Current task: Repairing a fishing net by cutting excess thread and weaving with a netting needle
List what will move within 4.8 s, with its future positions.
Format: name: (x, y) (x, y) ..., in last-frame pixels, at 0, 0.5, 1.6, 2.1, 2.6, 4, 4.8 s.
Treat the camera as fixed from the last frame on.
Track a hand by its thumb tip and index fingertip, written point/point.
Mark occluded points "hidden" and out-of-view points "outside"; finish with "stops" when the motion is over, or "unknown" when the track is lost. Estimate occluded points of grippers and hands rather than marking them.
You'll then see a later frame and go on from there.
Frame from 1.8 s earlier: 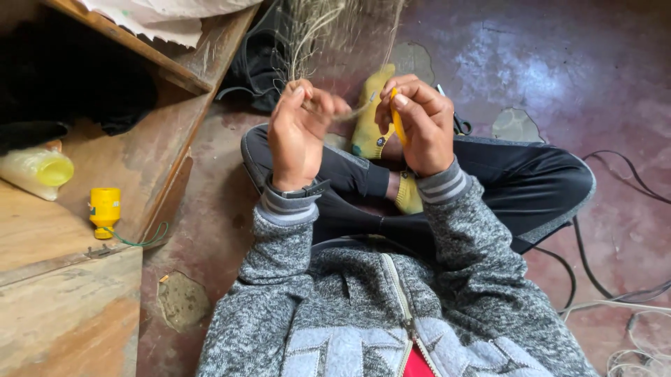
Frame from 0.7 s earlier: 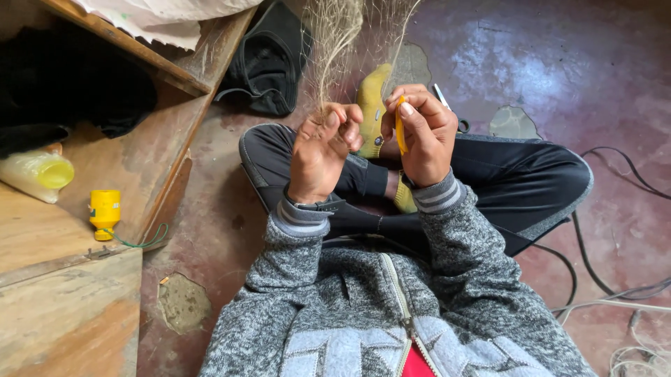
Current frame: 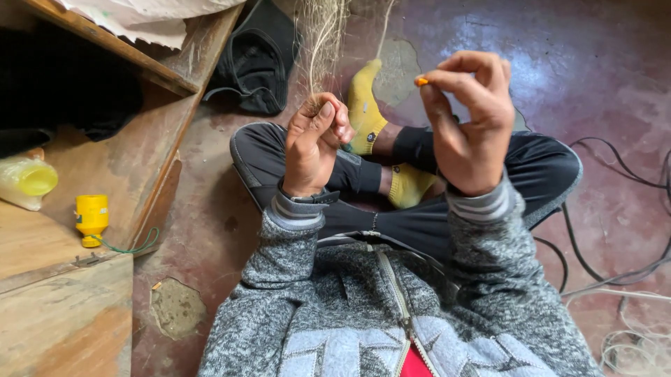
yellow netting needle: (423, 82) (324, 76) hidden hidden (516, 27) (356, 119) (345, 83)
pale fishing net: (320, 44) (312, 61) (310, 61) (306, 61) (304, 55) (336, 18) (318, 30)
left hand: (331, 107)/(338, 111) (332, 128)/(344, 102) (317, 115)/(324, 115) (316, 120)/(324, 119) (308, 115)/(314, 118) (333, 87)/(337, 91) (321, 99)/(326, 101)
right hand: (423, 84)/(418, 81) (321, 49)/(313, 43) unknown

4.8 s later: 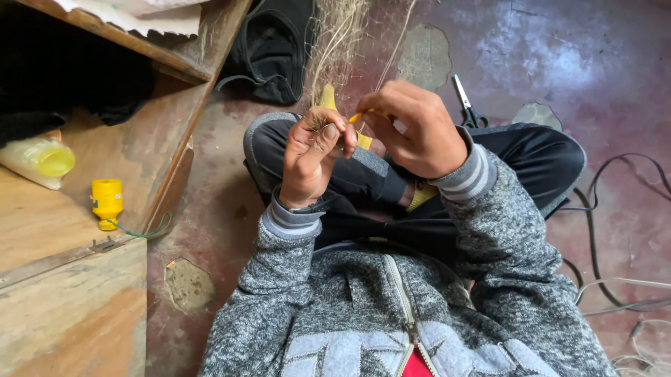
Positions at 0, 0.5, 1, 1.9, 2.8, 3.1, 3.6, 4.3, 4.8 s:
yellow netting needle: (362, 115) (352, 132) (306, 282) (379, 119) (381, 139) (381, 129) (389, 126) (391, 134) (379, 113)
pale fishing net: (335, 50) (339, 48) (342, 50) (359, 50) (339, 63) (327, 68) (323, 68) (326, 71) (326, 74)
left hand: (334, 126)/(339, 128) (337, 130)/(342, 125) (344, 121)/(351, 121) (362, 130)/(366, 128) (346, 137)/(348, 131) (336, 142)/(342, 131) (324, 135)/(332, 113) (329, 127)/(337, 122) (328, 132)/(331, 130)
right hand: (367, 110)/(358, 109) (347, 135)/(340, 128) (325, 303)/(308, 283) (388, 129)/(382, 102) (359, 153)/(356, 126) (354, 137)/(350, 134) (364, 124)/(364, 127) (365, 132)/(365, 132) (369, 111)/(375, 118)

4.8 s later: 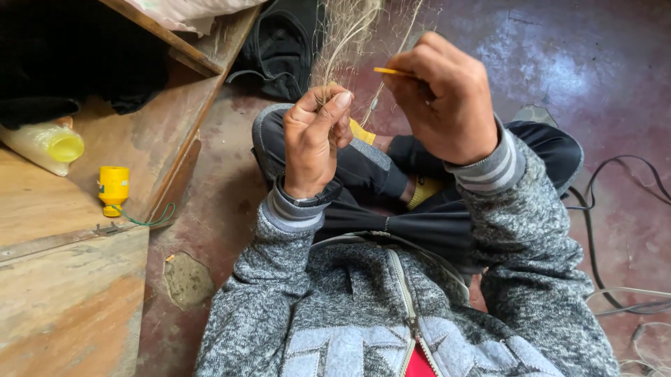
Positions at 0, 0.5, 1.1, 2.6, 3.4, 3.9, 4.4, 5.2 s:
yellow netting needle: (396, 72) (407, 59) (404, 32) (302, 183) (383, 103) (382, 114) (357, 134) (433, 97)
pale fishing net: (346, 42) (342, 45) (342, 42) (371, 36) (360, 33) (360, 36) (358, 35) (332, 24)
left hand: (344, 98)/(347, 98) (343, 100)/(345, 99) (340, 106)/(343, 102) (348, 108)/(366, 112) (350, 107)/(359, 116) (350, 108)/(357, 111) (349, 108)/(355, 113) (318, 94)/(325, 100)
right hand: (387, 71)/(392, 77) (387, 53)/(396, 60) (396, 24)/(399, 37) (314, 191)/(310, 182) (392, 104)/(384, 98) (374, 116)/(369, 105) (371, 129)/(362, 121) (439, 104)/(428, 98)

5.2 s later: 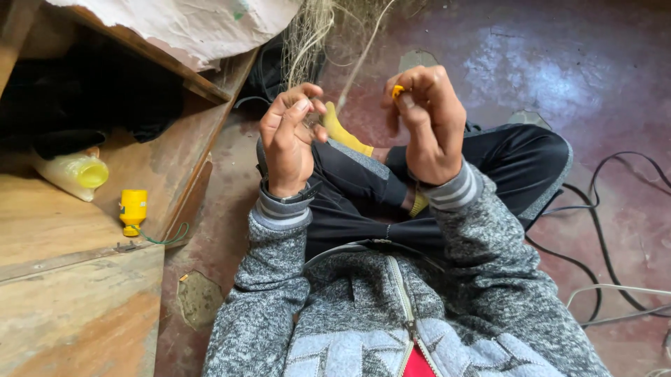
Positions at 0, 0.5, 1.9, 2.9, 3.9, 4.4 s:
yellow netting needle: (398, 92) (368, 101) (403, 106) (459, 56) (362, 64) (368, 90)
pale fishing net: (312, 42) (309, 44) (313, 58) (309, 60) (293, 38) (287, 35)
left hand: (305, 102)/(311, 107) (306, 106)/(310, 108) (307, 116)/(313, 121) (304, 118)/(308, 127) (286, 103)/(300, 103) (273, 99)/(286, 103)
right hand: (404, 98)/(395, 94) (361, 106)/(352, 99) (381, 110)/(372, 108) (433, 46)/(430, 55) (363, 70)/(354, 66) (352, 96)/(354, 98)

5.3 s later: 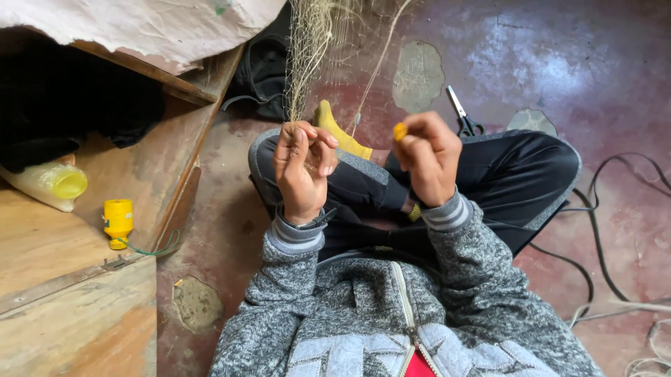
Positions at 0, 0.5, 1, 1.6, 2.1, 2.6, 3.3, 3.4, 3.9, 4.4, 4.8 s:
yellow netting needle: (401, 132) (457, 164) (354, 108) (348, 106) (352, 96) (332, 209) (322, 244) (328, 225) (350, 150) (361, 153) (360, 160)
pale fishing net: (312, 54) (303, 53) (306, 60) (310, 64) (313, 62) (321, 62) (334, 66) (331, 69) (331, 72) (338, 73) (338, 70)
left hand: (296, 132)/(309, 138) (289, 128)/(302, 133) (293, 137)/(306, 143) (298, 137)/(312, 145) (303, 142)/(313, 151) (305, 146)/(328, 128) (334, 147)/(342, 147) (332, 147)/(341, 149) (332, 152)/(340, 156) stops
right hand: (405, 140)/(396, 134) (458, 157)/(455, 133) (363, 111)/(359, 82) (360, 109)/(355, 84) (359, 100)/(359, 73) (321, 257)/(304, 251) (355, 251)/(316, 227) (378, 178)/(358, 172) (356, 149)/(348, 133) (357, 154)/(361, 132) (352, 165)/(361, 144)

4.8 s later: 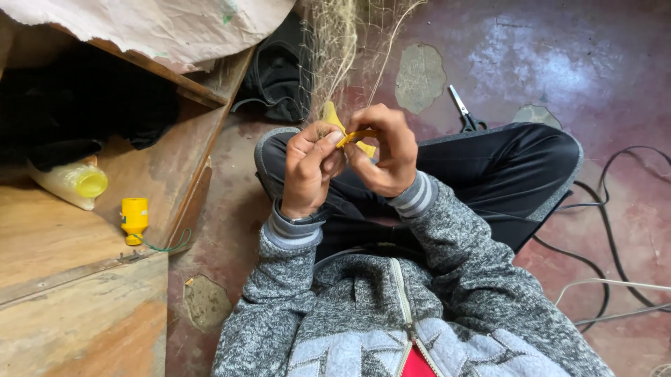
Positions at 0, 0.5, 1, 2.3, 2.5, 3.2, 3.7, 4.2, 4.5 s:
yellow netting needle: (356, 136) (430, 158) (419, 174) (361, 212) (369, 223) (374, 232) (367, 240) (388, 224) (376, 239)
pale fishing net: (335, 54) (318, 52) (313, 56) (326, 68) (335, 73) (330, 85) (334, 85) (326, 84) (328, 85)
left hand: (336, 134)/(343, 138) (321, 131)/(330, 124) (313, 130)/(322, 125) (328, 149)/(341, 132) (341, 154)/(353, 143) (328, 166)/(344, 159) (343, 170)/(350, 169) (321, 165)/(336, 157) (332, 179)/(334, 169)
right hand: (349, 142)/(357, 120) (414, 160)/(408, 159) (404, 181)/(394, 180) (345, 201)/(331, 199) (355, 210)/(340, 207) (359, 219)/(343, 213) (356, 223)/(341, 222) (369, 214)/(355, 208) (362, 229)/(346, 219)

